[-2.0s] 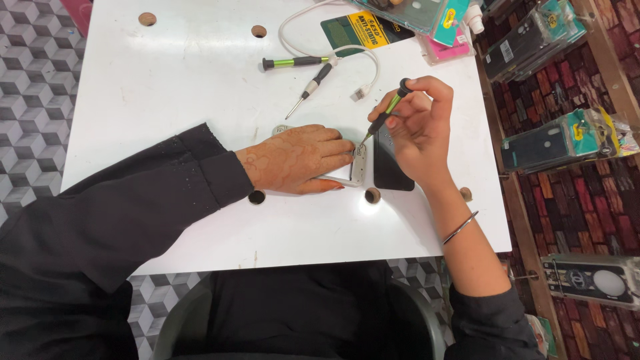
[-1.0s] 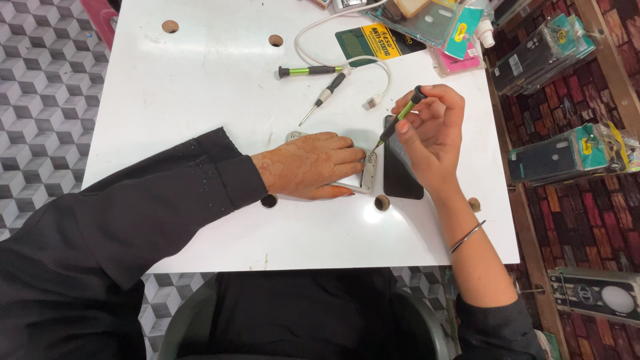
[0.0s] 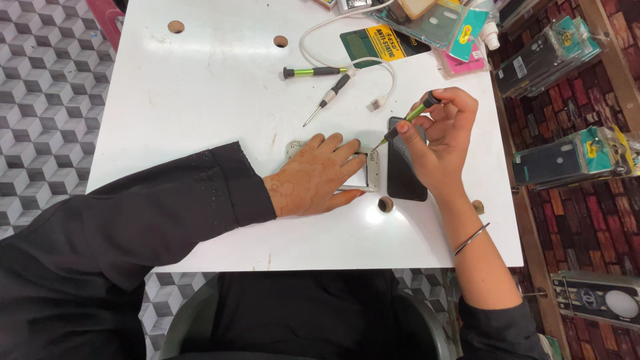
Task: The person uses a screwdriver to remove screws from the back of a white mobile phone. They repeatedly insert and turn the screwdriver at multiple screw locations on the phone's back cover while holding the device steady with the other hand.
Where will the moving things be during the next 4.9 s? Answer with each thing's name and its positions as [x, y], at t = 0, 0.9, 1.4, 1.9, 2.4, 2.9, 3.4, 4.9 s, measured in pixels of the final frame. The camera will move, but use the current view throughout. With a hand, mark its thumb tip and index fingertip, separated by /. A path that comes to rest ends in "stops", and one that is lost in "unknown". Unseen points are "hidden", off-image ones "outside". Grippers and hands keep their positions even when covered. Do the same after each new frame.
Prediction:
left hand: [357, 196]/[359, 161] [357, 195]/[347, 143] [358, 195]/[348, 143] [358, 194]/[349, 142] [357, 193]/[349, 142] [356, 192]/[347, 142] [352, 191]/[343, 143] [354, 192]/[339, 144]
right hand: [399, 123]/[436, 96] [398, 121]/[433, 91] [397, 121]/[430, 88] [397, 121]/[435, 91] [400, 122]/[434, 93] [390, 126]/[429, 95] [396, 127]/[430, 100] [389, 125]/[415, 99]

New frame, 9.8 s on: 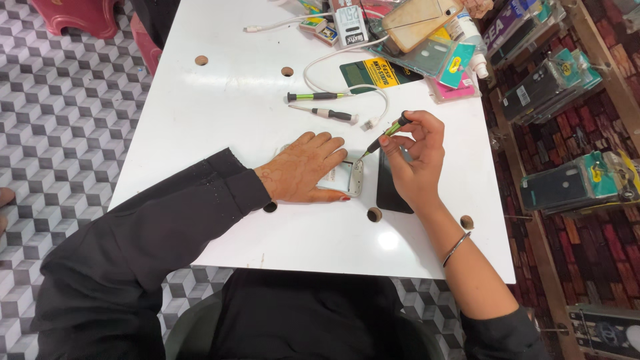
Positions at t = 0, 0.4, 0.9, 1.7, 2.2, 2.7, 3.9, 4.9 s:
left hand: [344, 200]/[337, 157] [345, 200]/[339, 158] [344, 199]/[339, 158] [346, 202]/[353, 165] stops

